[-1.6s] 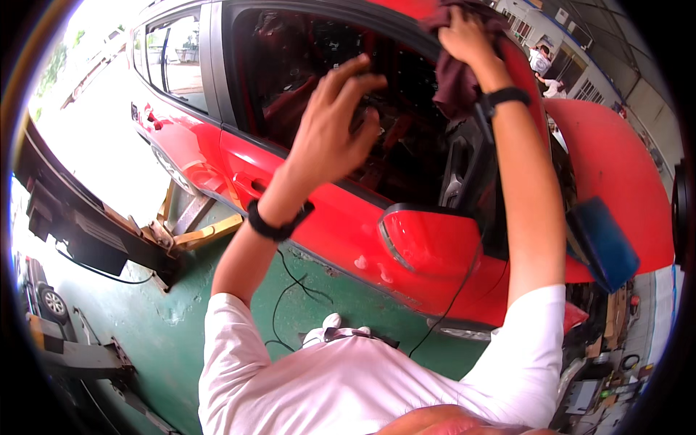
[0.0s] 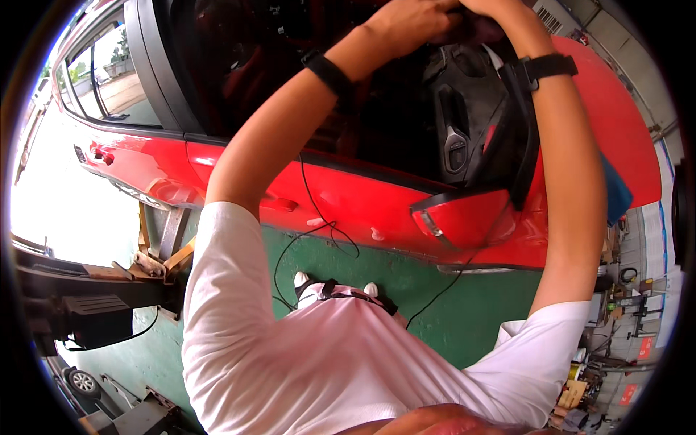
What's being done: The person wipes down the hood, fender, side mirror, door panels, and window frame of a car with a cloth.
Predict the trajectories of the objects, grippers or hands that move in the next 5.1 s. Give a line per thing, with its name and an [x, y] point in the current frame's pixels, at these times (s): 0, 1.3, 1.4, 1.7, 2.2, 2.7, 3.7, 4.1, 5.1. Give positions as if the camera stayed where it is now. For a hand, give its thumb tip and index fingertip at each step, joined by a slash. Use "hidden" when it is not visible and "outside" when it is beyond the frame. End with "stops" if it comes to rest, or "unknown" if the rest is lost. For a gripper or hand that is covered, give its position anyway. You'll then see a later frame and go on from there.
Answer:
maroon cleaning cloth: [465, 29] outside outside outside outside [110, 55] outside outside outside
left hand: [444, 30]/[466, 17] outside outside outside outside [93, 94]/[91, 76] outside [423, 13]/outside [163, 16]/outside
right hand: outside outside outside outside outside [106, 57]/[110, 52] outside [480, 0]/[490, 6] outside

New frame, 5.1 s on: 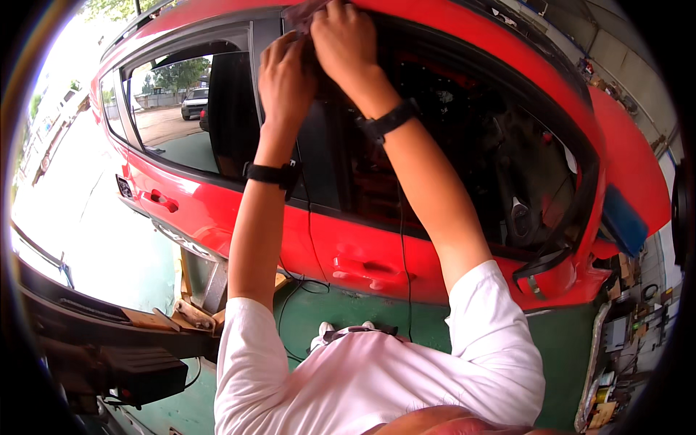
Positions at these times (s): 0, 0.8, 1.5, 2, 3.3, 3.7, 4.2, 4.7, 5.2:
maroon cleaning cloth: [308, 24] [443, 51] [476, 107] [413, 56] [504, 219] [516, 251] [580, 188] [569, 177] [571, 180]
left hand: [304, 62]/[305, 36] [440, 80]/[437, 58] [452, 116]/[453, 88] [403, 80]/[409, 58] [489, 203]/[488, 195] [509, 243]/[512, 247] [461, 239]/[450, 227] [458, 235]/[445, 228] [457, 235]/[446, 229]
right hand: [323, 26]/[324, 18] [453, 81]/[453, 67] [482, 96]/[497, 92] [407, 67]/[423, 56] [489, 224]/[506, 216] [508, 252]/[524, 234] [588, 186]/[594, 172] [580, 172]/[582, 157] [581, 181]/[583, 164]

